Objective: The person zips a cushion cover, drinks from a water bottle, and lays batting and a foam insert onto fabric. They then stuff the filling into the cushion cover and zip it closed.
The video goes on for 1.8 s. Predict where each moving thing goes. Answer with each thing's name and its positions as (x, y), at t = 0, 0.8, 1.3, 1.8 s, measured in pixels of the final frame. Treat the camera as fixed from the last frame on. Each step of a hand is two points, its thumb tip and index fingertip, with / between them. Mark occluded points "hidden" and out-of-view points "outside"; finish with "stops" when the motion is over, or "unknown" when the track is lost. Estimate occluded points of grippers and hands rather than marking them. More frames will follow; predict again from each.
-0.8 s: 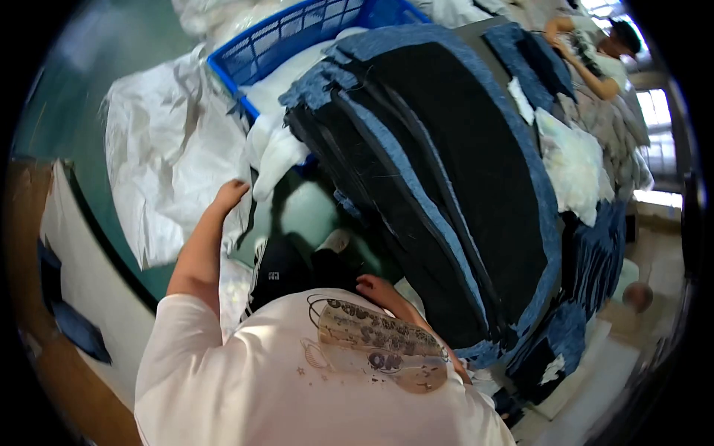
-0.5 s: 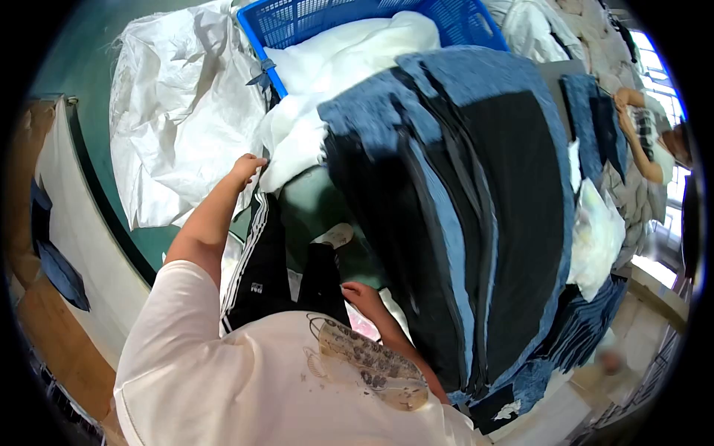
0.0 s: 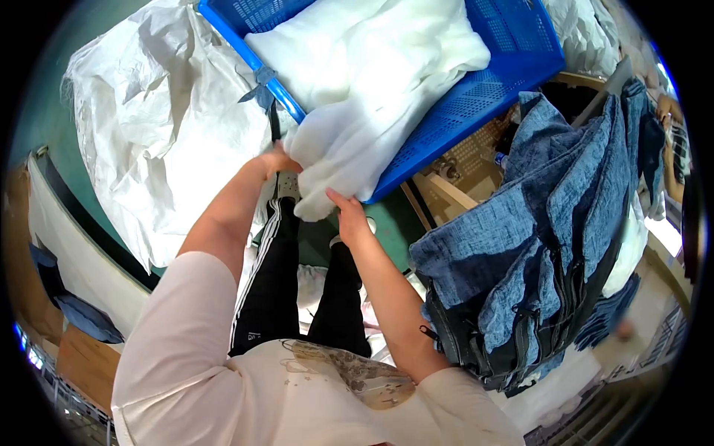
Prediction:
white batting strip: (344, 147) (389, 215) (425, 438) (440, 428)
left hand: (298, 172)/(294, 150) (333, 317)/(344, 301) (443, 419)/(428, 386) (403, 353)/(381, 317)
right hand: (330, 194)/(335, 185) (388, 308)/(392, 303) outside outside

